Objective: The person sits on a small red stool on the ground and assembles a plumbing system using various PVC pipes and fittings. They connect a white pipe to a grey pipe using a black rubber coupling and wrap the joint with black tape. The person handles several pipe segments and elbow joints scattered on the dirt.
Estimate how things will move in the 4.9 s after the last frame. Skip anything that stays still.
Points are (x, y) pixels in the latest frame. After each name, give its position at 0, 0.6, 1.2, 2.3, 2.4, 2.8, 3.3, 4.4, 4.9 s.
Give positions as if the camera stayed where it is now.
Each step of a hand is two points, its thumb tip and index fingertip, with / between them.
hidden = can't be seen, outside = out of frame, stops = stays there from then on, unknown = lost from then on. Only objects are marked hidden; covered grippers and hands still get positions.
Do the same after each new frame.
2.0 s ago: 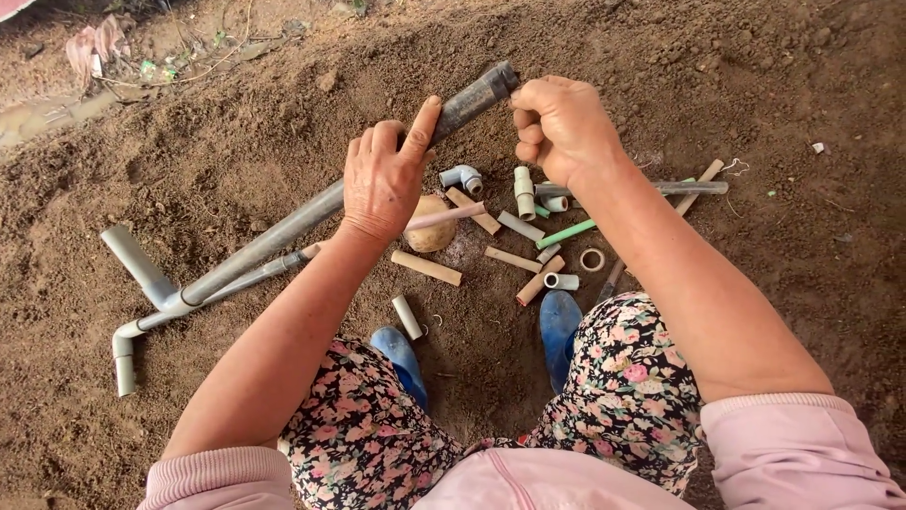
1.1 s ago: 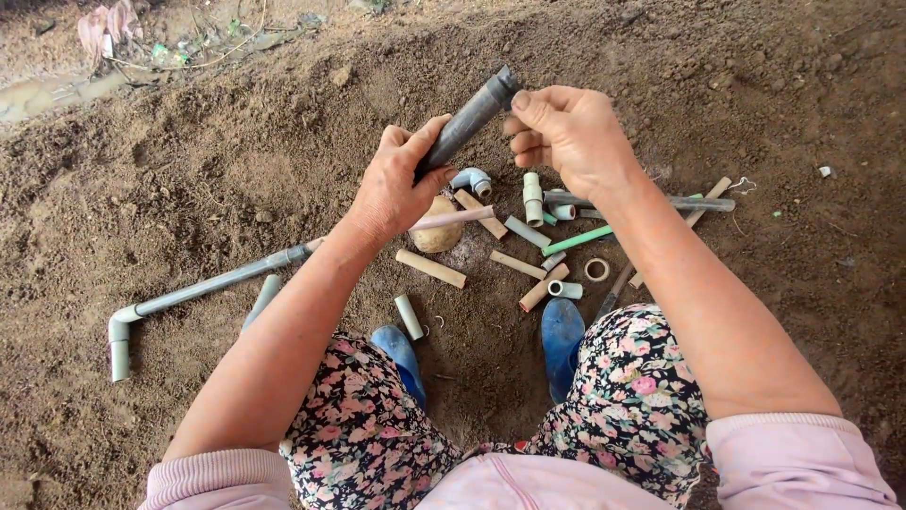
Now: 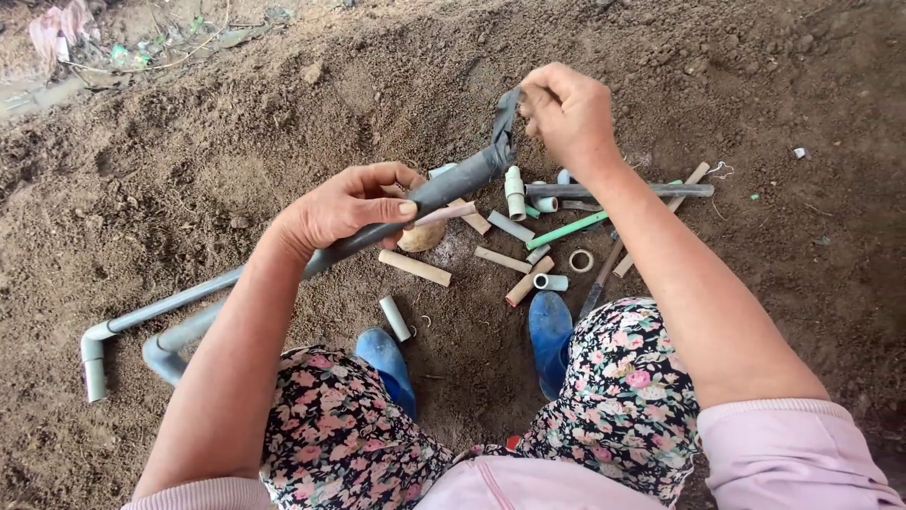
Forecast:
grey PVC pipe with branched end fitting: (326, 256) (256, 266) (245, 274) (319, 252) (314, 255) (310, 255) (311, 266) (243, 297) (232, 289)
black rubber strip: (504, 125) (507, 139) (517, 159) (511, 129) (508, 126) (475, 146) (433, 155) (517, 110) (535, 197)
left hand: (411, 214)/(427, 197) (420, 223)/(431, 208) (414, 237)/(431, 222) (408, 198)/(418, 200) (400, 184)/(411, 191) (373, 162)/(386, 171) (376, 166)/(389, 191) (417, 215)/(432, 223) (402, 227)/(404, 228)
right hand: (528, 87)/(519, 103) (522, 113)/(509, 97) (544, 113)/(535, 103) (530, 100)/(528, 71) (524, 111)/(518, 83) (522, 178)/(514, 158) (546, 123)/(543, 107) (539, 114)/(521, 105) (542, 202)/(540, 171)

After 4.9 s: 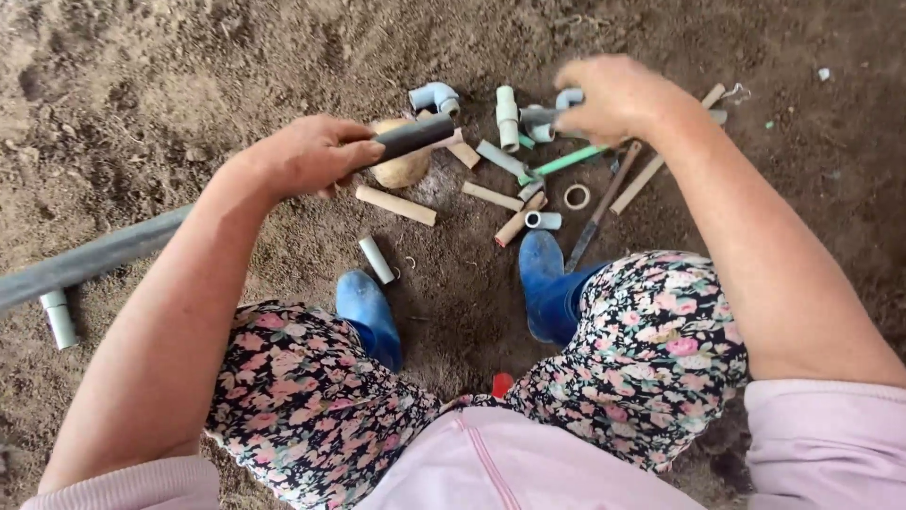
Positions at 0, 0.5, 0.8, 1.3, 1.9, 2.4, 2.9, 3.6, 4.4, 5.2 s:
grey PVC pipe with branched end fitting: (163, 231) (145, 136) (435, 1) outside (620, 48) (611, 59) (600, 54) (600, 64) (596, 71) (587, 72)
pale pink hose joined to a grey elbow pipe: (447, 139) (447, 139) (447, 139) (269, 141) (279, 131) (278, 131) (273, 136) (276, 133) (265, 143) (264, 139)
left hand: (380, 152)/(383, 155) (437, 117)/(429, 98) (403, 137)/(407, 135) (423, 152)/(420, 122) (454, 130)/(438, 129) (453, 117)/(456, 123) (453, 120)/(457, 121) (454, 122)/(457, 118) (451, 139)/(448, 121) (445, 138)/(441, 125)
right hand: (555, 124)/(553, 84) (440, 122)/(449, 123) (542, 83)/(536, 69) outside (499, 96)/(505, 92) (496, 104)/(499, 98) (496, 92)/(497, 87) (493, 95)/(496, 92) (489, 93)/(493, 89) (480, 95)/(489, 89)

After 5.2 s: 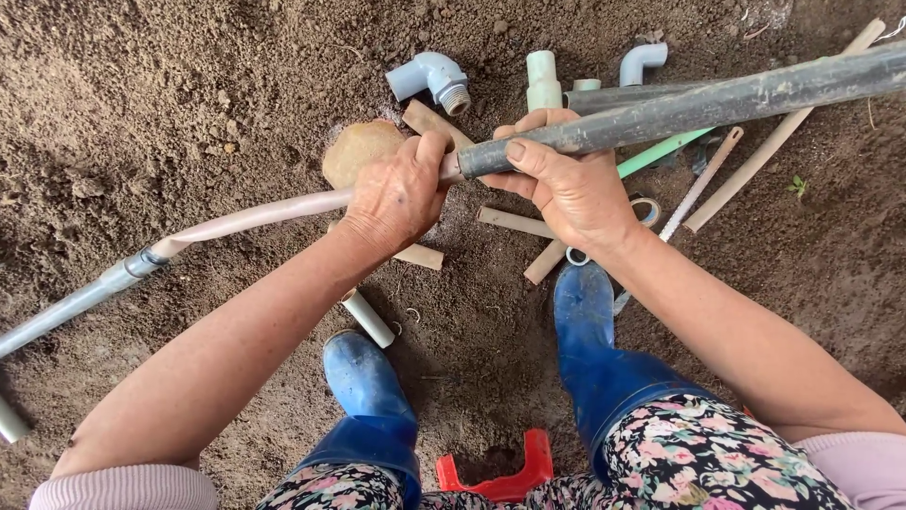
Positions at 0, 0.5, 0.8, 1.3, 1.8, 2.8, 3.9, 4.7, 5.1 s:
grey PVC pipe with branched end fitting: (708, 106) (695, 98) (696, 90) (643, 46) (545, 21) stops
pale pink hose joined to a grey elbow pipe: (166, 248) (163, 241) (167, 241) (179, 231) (193, 225) (179, 226) (184, 217) (163, 231) (159, 228)
straight dark grey pipe: (630, 96) (630, 96) (630, 96) (630, 96) (630, 96) (630, 96) (630, 96) (693, 77) (678, 93)
long beige pipe piece: (779, 136) (779, 136) (779, 136) (779, 136) (779, 136) (736, 100) (780, 81) (791, 121) (791, 121)
left hand: (448, 176)/(440, 157) (443, 176)/(432, 168) (440, 180)/(428, 174) (436, 162)/(412, 170) (395, 174)/(397, 141) (421, 148)/(427, 138) (426, 132)/(421, 136) (416, 167)/(400, 150) (414, 166)/(399, 148)
right hand: (505, 145)/(518, 124) (502, 152)/(515, 128) (492, 158)/(506, 130) (564, 78)/(550, 79) (659, 106)/(650, 121) (711, 100)/(692, 123) (640, 68)/(629, 107) (554, 112)/(557, 102) (536, 123)/(547, 109)

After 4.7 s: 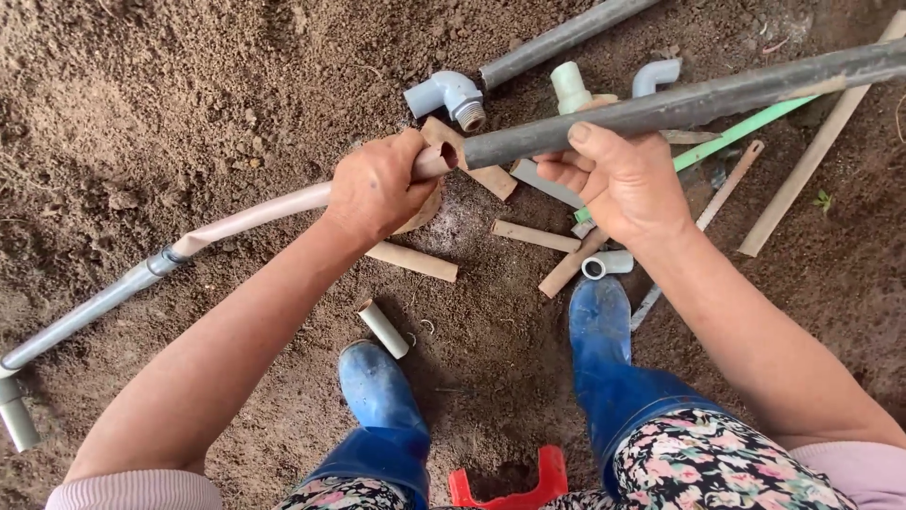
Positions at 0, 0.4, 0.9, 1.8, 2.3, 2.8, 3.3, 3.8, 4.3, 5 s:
pale pink hose joined to a grey elbow pipe: (190, 245) (186, 243) (187, 243) (190, 243) (174, 242) (190, 248) (178, 255) (175, 257) (163, 254) (163, 249)
straight dark grey pipe: (708, 99) (691, 115) (704, 148) (694, 146) (687, 152) (681, 140) (655, 176) (638, 237) (608, 256) (614, 274)
left hand: (432, 183)/(416, 167) (430, 182)/(415, 165) (430, 175)/(417, 168) (447, 190)/(438, 181) (429, 195)/(425, 183) (461, 215)/(451, 195) (452, 233)/(443, 217) (417, 251)/(406, 233) (413, 242)/(403, 221) (411, 244)/(401, 236)
right hand: (567, 132)/(571, 122) (549, 143)/(561, 128) (541, 164)/(565, 147) (529, 178)/(549, 155) (522, 181)/(540, 159) (514, 187)/(529, 169) (506, 232)/(492, 177) (493, 239)/(472, 206) (484, 254)/(457, 206) (478, 271)/(451, 220)

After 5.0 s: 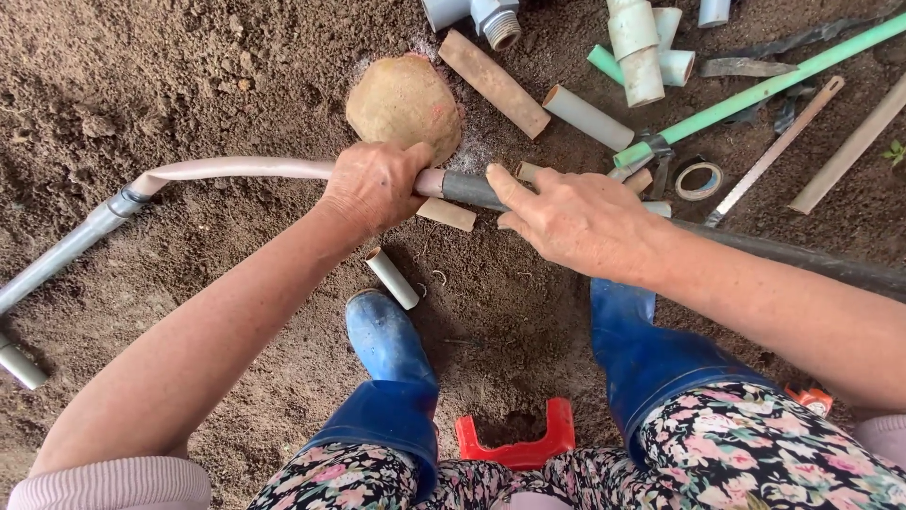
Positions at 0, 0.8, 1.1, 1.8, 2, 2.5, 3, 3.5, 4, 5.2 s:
pale pink hose joined to a grey elbow pipe: (147, 184) (143, 182) (147, 179) (156, 181) (168, 184) (155, 175) (146, 180) (143, 188) (142, 204) (105, 190)
straight dark grey pipe: (694, 234) (489, 194) (653, 256) (680, 233) (507, 210) (486, 215) (701, 169) (709, 197) (674, 137) (659, 197)
left hand: (424, 187)/(414, 177) (421, 177)/(408, 172) (416, 195)/(405, 187) (427, 215)/(425, 204) (444, 216)/(440, 201) (435, 222)/(432, 211) (434, 200)/(425, 164) (435, 195)/(423, 177) (425, 184)/(415, 176) (419, 211)/(399, 210)
right hand: (505, 220)/(476, 160) (501, 217)/(481, 172) (489, 220)/(477, 188) (492, 229)/(466, 175) (515, 241)/(482, 186) (527, 239)/(526, 215) (563, 181)/(569, 172) (561, 206)/(572, 193) (605, 139)/(606, 146) (578, 236)/(595, 210)

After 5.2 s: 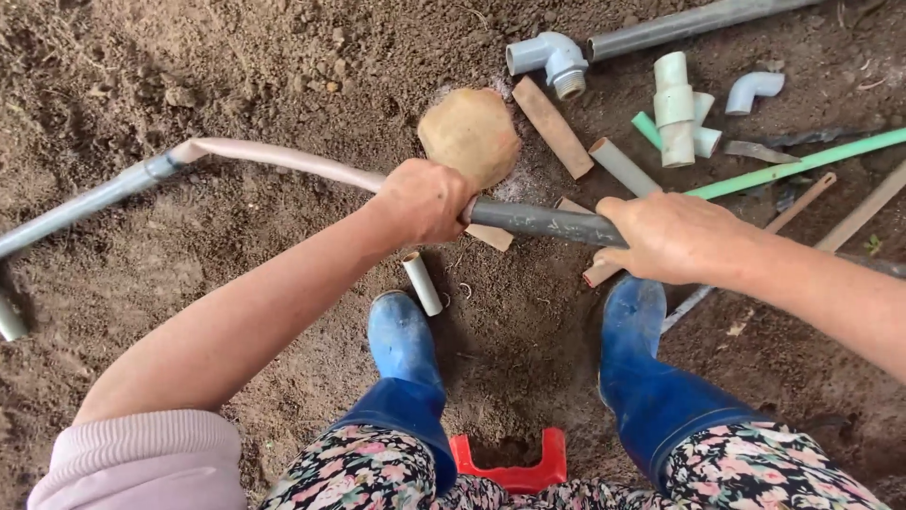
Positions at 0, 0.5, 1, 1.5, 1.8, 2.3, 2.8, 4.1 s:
pale pink hose joined to a grey elbow pipe: (188, 152) (199, 169) (203, 177) (184, 157) (195, 171) (181, 207) (178, 192) (181, 182)
straight dark grey pipe: (679, 241) (712, 200) (708, 198) (707, 192) (683, 226) (680, 205) (682, 163) (653, 127)
left hand: (458, 224)/(439, 220) (475, 208)/(470, 199) (470, 202)/(456, 201) (456, 199)/(450, 182) (448, 214)/(447, 208) (462, 231)/(462, 221) (440, 211)/(435, 199) (383, 181)/(375, 151)
right hand: (605, 265)/(620, 246) (628, 200)/(656, 200) (634, 218)/(661, 215) (632, 233)/(647, 204) (618, 257)/(622, 228) (631, 202)/(629, 199) (652, 154)/(656, 159) (654, 156)/(669, 106)

